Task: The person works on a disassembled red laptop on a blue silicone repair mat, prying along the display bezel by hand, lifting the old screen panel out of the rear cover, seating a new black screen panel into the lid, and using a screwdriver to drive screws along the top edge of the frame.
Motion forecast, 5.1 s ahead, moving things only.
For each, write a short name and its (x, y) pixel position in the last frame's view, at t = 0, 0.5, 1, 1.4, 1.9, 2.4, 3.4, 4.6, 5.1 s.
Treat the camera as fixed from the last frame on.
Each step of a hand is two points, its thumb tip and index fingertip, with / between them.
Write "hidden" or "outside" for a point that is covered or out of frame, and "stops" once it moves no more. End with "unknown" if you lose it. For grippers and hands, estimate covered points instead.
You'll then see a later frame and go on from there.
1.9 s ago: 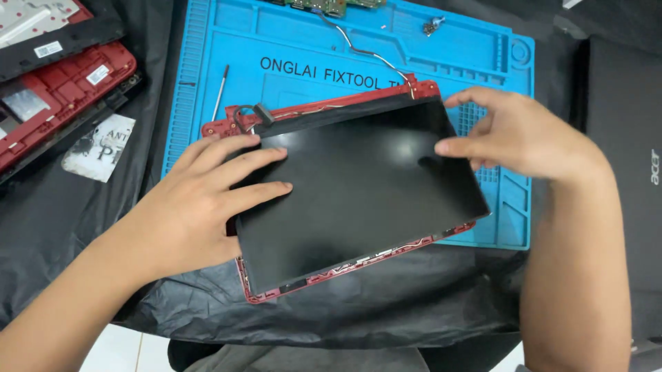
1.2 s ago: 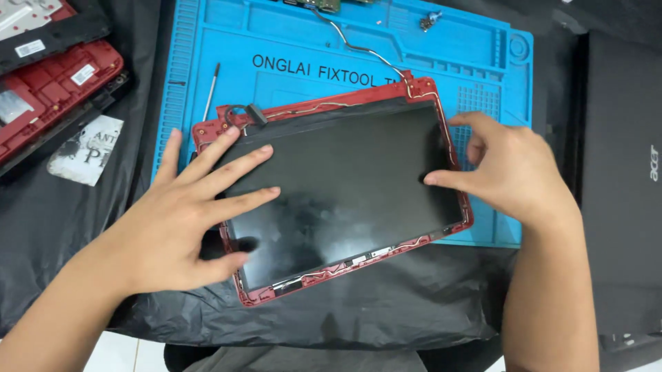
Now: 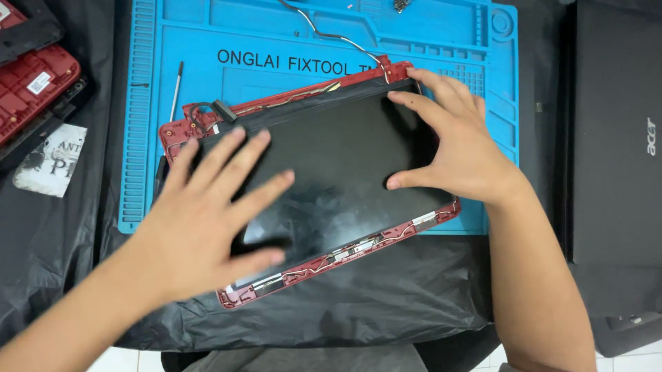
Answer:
black laptop screen panel: (326, 178) (330, 188) (331, 184) (330, 184) (323, 186) (322, 192) (324, 188) (318, 198) (318, 200)
red laptop lid cover: (316, 183) (324, 189) (321, 185) (320, 183) (309, 184) (299, 194) (301, 191) (290, 194) (290, 190)
left hand: (281, 256)/(288, 172) (338, 159)/(337, 92) (333, 148)/(328, 89) (323, 130)/(320, 96) (319, 133)/(330, 93) (324, 148)/(323, 108) (313, 135)/(302, 105) (314, 147)/(294, 128) (313, 149)/(298, 125)
right hand: (391, 189)/(392, 100) (376, 175)/(393, 88) (375, 152)/(396, 93) (385, 186)/(388, 115) (380, 184)/(386, 98) (383, 178)/(375, 91) (383, 136)/(408, 84) (342, 122)/(329, 96) (343, 120)/(336, 102)

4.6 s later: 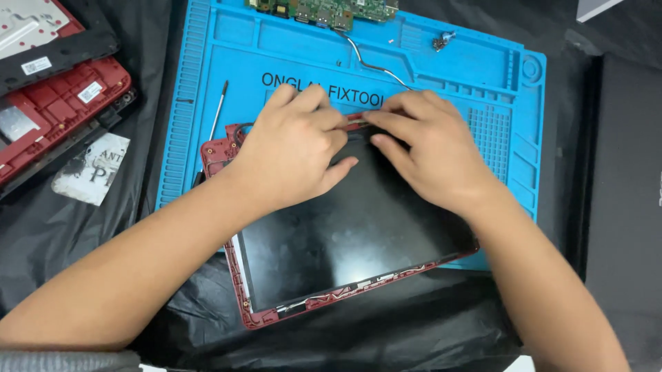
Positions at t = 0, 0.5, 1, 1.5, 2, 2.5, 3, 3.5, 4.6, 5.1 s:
black laptop screen panel: (350, 215) (350, 217) (352, 209) (344, 205) (346, 200) (349, 198) (347, 196) (345, 195) (348, 188) (348, 186)
red laptop lid cover: (343, 215) (344, 215) (345, 209) (339, 207) (343, 199) (346, 196) (344, 196) (342, 195) (348, 188) (347, 186)
left hand: (350, 166)/(332, 147) (349, 168)/(336, 144) (357, 183)/(343, 118) (296, 288)/(297, 206) (258, 296)/(212, 218) (260, 216)/(221, 139) (235, 191)/(213, 150) (228, 194)/(210, 150) (219, 202)/(206, 143) (235, 210)/(222, 155)
right hand: (379, 144)/(369, 118) (378, 141)/(374, 124) (408, 212)/(408, 138) (410, 208)/(412, 137) (407, 216)/(409, 135) (395, 210)/(409, 126) (392, 208)/(410, 126) (392, 206)/(409, 127) (391, 203)/(403, 133) (394, 200)/(402, 132)

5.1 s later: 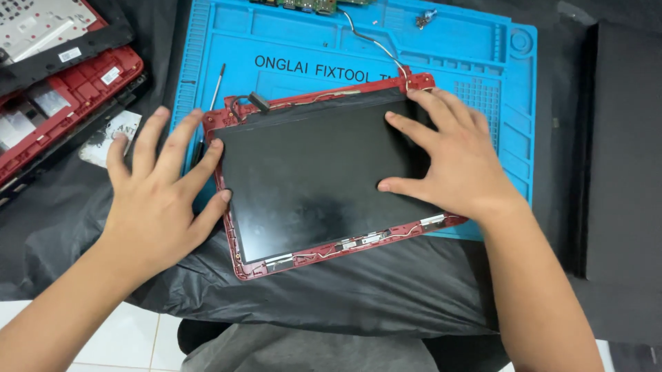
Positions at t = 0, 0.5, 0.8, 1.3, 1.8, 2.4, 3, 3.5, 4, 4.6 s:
black laptop screen panel: (336, 176) (339, 176) (337, 179) (331, 182) (334, 180) (343, 177) (360, 187) (371, 173) (352, 186) (368, 173)
red laptop lid cover: (335, 176) (337, 177) (337, 180) (331, 182) (334, 180) (343, 177) (360, 188) (372, 173) (352, 186) (364, 176)
left hand: (229, 200)/(216, 149) (294, 224)/(302, 159) (287, 226)/(281, 164) (225, 201)/(221, 151) (217, 153)/(205, 114) (233, 166)/(227, 117) (257, 182)/(244, 124) (332, 261)/(359, 204) (343, 233)/(355, 157) (355, 225)/(366, 165)
right hand: (384, 189)/(390, 121) (391, 186)/(399, 125) (406, 167)/(415, 135) (421, 144)/(431, 116) (419, 140)/(445, 93) (442, 124)/(466, 80) (463, 155)/(514, 114) (473, 151)/(500, 131) (456, 169)/(463, 143) (183, 204)/(170, 193)

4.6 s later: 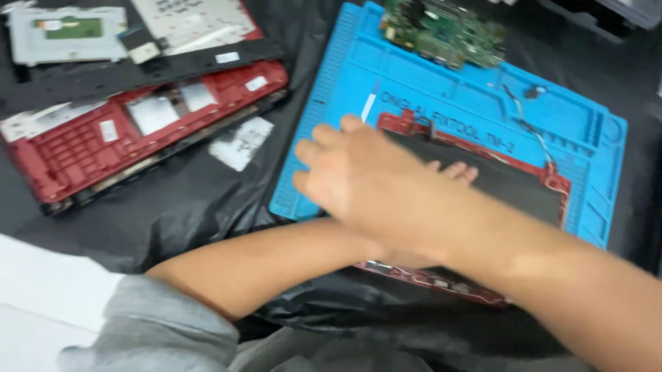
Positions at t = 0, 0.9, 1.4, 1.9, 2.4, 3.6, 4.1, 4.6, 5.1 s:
black laptop screen panel: (476, 207) (455, 219) stops
red laptop lid cover: (471, 209) (454, 218) stops
black and blue screwdriver: (367, 110) (328, 178) (303, 234) (453, 241) (440, 228) (424, 208) (410, 205) stops
small black metal hinge: hidden (411, 18) (411, 18) (411, 18) (411, 18) (517, 175) (518, 183) (538, 160) (535, 161)
left hand: (453, 251)/(475, 199) (435, 339)/(470, 332) (451, 339)/(474, 326) (422, 358)/(437, 350) (440, 116)/(439, 103) (495, 187)/(533, 155) (496, 197)/(525, 176) (531, 176)/(544, 148) (522, 172)/(537, 145)
right hand: (341, 198)/(333, 186) (342, 190)/(319, 176) (311, 243)/(295, 233) (441, 247)/(445, 246) (442, 256)/(437, 240) (447, 243)/(447, 230) (520, 193)/(524, 181) (538, 172)/(545, 154) (530, 173)/(549, 169)

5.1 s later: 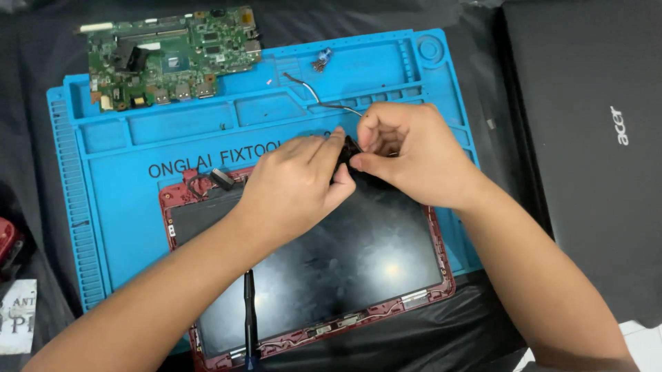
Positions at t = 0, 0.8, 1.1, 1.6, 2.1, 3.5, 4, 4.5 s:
small black metal hinge: (349, 152) (360, 152) (353, 123) (343, 124) (361, 143) (401, 148) stops
small black metal hinge: (128, 57) (128, 57) (104, 40) (198, 73) (305, 110) (314, 106) stops
left hand: (344, 169)/(340, 134) (331, 146)/(315, 113) (121, 39)/(90, 12) (110, 45)/(108, 39) (317, 164)/(320, 131) (370, 217)/(375, 144) (369, 212)/(363, 132) (368, 202)/(355, 127)
right hand: (354, 165)/(366, 153) (371, 154)/(366, 130) (371, 134)/(369, 104) (363, 142)/(361, 119) (352, 166)/(348, 152) (405, 132)/(406, 118) (399, 130)/(397, 117) (400, 129)/(397, 115)

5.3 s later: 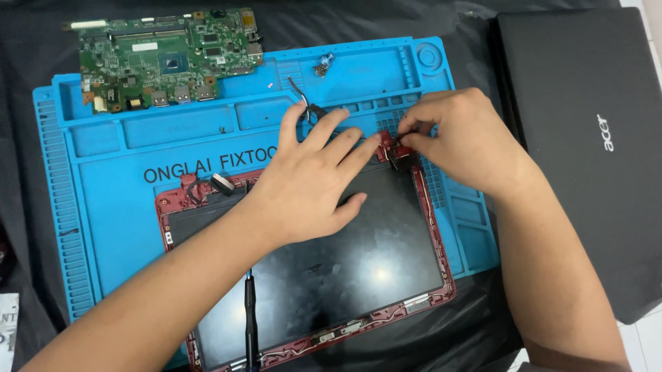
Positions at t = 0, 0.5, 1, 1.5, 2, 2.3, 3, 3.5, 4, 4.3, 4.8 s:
small black metal hinge: (401, 156) (401, 148) (400, 149) (402, 147) (403, 145) (403, 151) (401, 149) (401, 146) (400, 139) (399, 140) (394, 137)
left hand: (362, 199)/(365, 140) (367, 206)/(369, 135) (364, 208)/(364, 142) (364, 208)/(375, 145) (369, 207)/(375, 136) (369, 209)/(371, 137) (373, 214)/(392, 157) (376, 215)/(390, 150) (376, 215)/(389, 150) (375, 217)/(389, 150) (387, 227)/(382, 155)
right hand: (407, 140)/(402, 127) (410, 133)/(405, 120) (408, 136)/(403, 122) (409, 131)/(406, 121) (403, 141)/(406, 122) (402, 141)/(409, 124) (402, 137)/(415, 129) (400, 133)/(412, 124) (412, 154)/(409, 120) (410, 153)/(412, 123) (407, 139)/(408, 123)

